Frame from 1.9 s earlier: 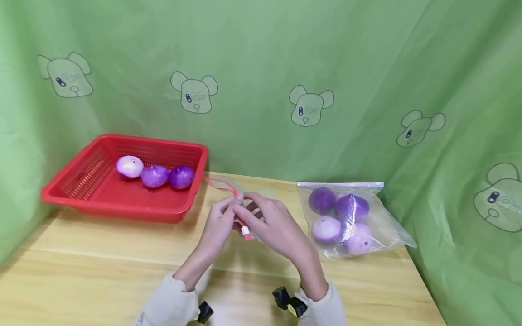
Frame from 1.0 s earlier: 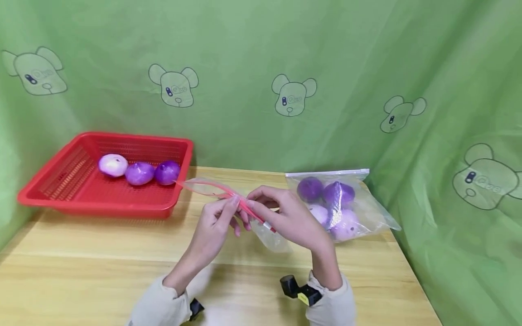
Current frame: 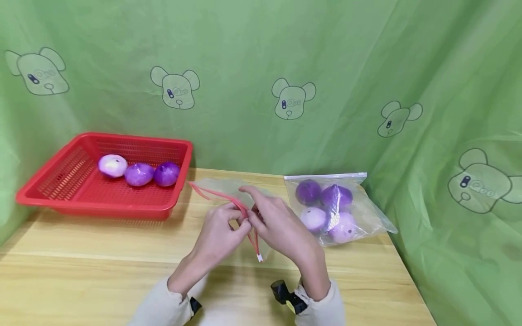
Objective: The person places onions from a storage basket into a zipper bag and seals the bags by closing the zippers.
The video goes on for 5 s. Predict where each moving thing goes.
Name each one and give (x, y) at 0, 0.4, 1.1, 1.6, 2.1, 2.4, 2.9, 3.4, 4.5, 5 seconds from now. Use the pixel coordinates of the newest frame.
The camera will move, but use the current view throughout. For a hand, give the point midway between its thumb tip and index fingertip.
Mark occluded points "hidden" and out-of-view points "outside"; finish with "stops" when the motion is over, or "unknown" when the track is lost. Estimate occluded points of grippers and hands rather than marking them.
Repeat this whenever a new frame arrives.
clear printed bag with red zipper: (235, 206) (254, 193) (244, 195) (231, 181) (240, 193) (239, 205) (243, 212) (246, 212) (252, 213) (251, 214)
left hand: (258, 225) (243, 208) (242, 198) (212, 203) (226, 206) (229, 216) (227, 224) (236, 214) (187, 168) (189, 173)
right hand: (256, 199) (283, 182) (276, 187) (277, 185) (274, 185) (264, 205) (271, 198) (269, 192) (273, 198) (275, 201)

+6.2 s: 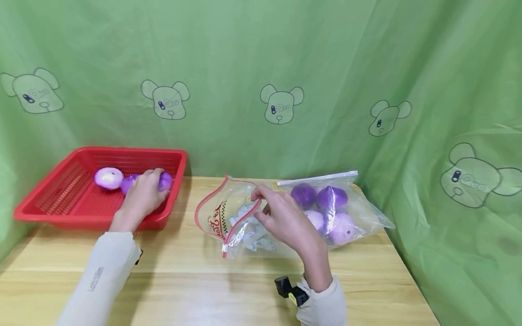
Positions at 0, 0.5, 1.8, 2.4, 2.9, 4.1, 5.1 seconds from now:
clear printed bag with red zipper: (244, 219) (244, 220) (247, 217) (242, 211) (240, 209) (241, 215) (241, 216)
dark purple onion: (162, 183) (164, 185) (220, 210) (246, 217) (263, 217) (265, 217) hidden
left hand: (180, 180) (182, 182) (237, 206) (232, 211) (232, 212) (189, 193) (166, 186)

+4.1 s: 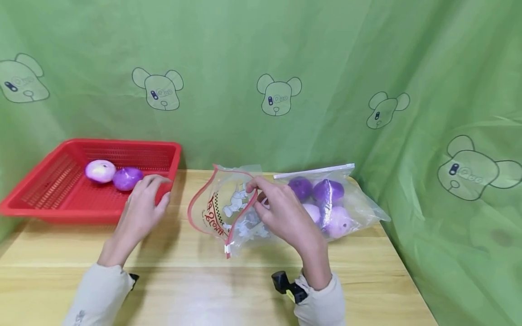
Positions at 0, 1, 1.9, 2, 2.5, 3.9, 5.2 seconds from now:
purple onion with a pale side: (128, 178) (128, 176) (128, 182) (130, 183) (144, 189) (197, 192) (234, 217)
left hand: (184, 187) (160, 180) (151, 179) (153, 180) (168, 187) (218, 191) (228, 219)

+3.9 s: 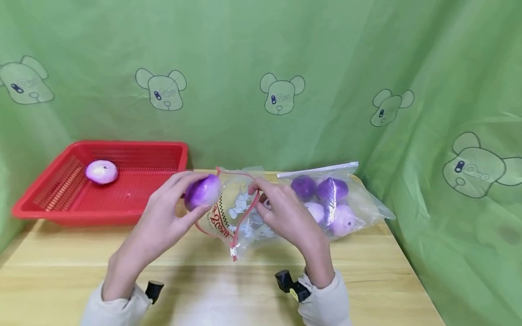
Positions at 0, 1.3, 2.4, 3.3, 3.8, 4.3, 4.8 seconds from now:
clear printed bag with red zipper: (241, 211) (238, 208) (234, 211) stops
purple onion with a pale side: (203, 192) (242, 217) stops
left hand: (223, 191) (233, 219) (223, 199) (185, 183) (167, 178) (143, 174) (124, 178)

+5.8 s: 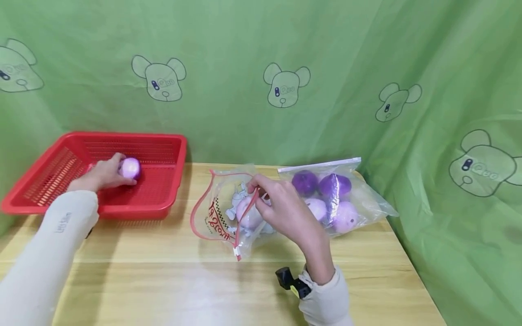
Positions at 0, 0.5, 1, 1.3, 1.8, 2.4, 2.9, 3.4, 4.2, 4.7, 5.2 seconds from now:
clear printed bag with red zipper: (237, 209) (238, 210) (239, 210) (238, 210) (238, 209) (238, 209) (239, 208) (245, 209) (243, 206) (247, 207) (243, 196)
white-topped purple onion: (128, 168) (141, 166) (147, 171) (160, 177) (181, 177) (195, 181) (203, 189) (223, 204) (216, 215) (240, 217) (237, 197)
left hand: (144, 170) (157, 170) (163, 173) (178, 177) (197, 179) (208, 184) (217, 194) (236, 208) (227, 216) (239, 219) (230, 204)
right hand: (265, 195) (265, 194) (266, 194) (266, 194) (267, 194) (266, 194) (266, 194) (265, 194) (268, 193) (269, 191) (274, 180)

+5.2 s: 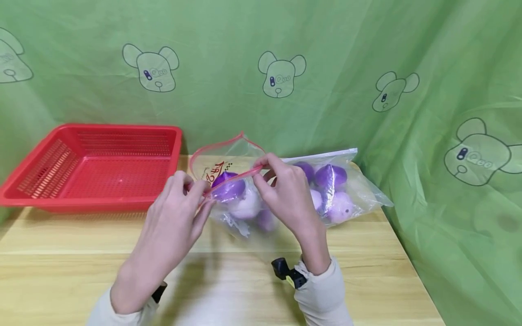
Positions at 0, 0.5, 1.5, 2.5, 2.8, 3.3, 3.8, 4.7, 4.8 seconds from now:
clear printed bag with red zipper: (237, 187) (223, 195) (247, 188) (243, 188) (243, 189) (242, 194) (245, 194) (232, 195) (231, 196)
dark purple onion: (263, 217) (242, 227) (213, 217) (209, 221) (211, 220) (212, 226) (216, 225) (210, 228) (210, 229)
purple onion with a pale side: (245, 202) (224, 203) (224, 205) (220, 209) (221, 209) (224, 212) (227, 215) (223, 209) (222, 210)
white-topped purple onion: (228, 187) (215, 179) (240, 192) hidden hidden hidden hidden hidden hidden
left hand: (224, 196) (202, 177) (229, 187) (224, 198) (223, 198) (228, 194) (228, 202) (217, 197) (217, 197)
right hand: (268, 172) (252, 173) (238, 185) (231, 195) (234, 194) (237, 195) (234, 199) (248, 182) (250, 181)

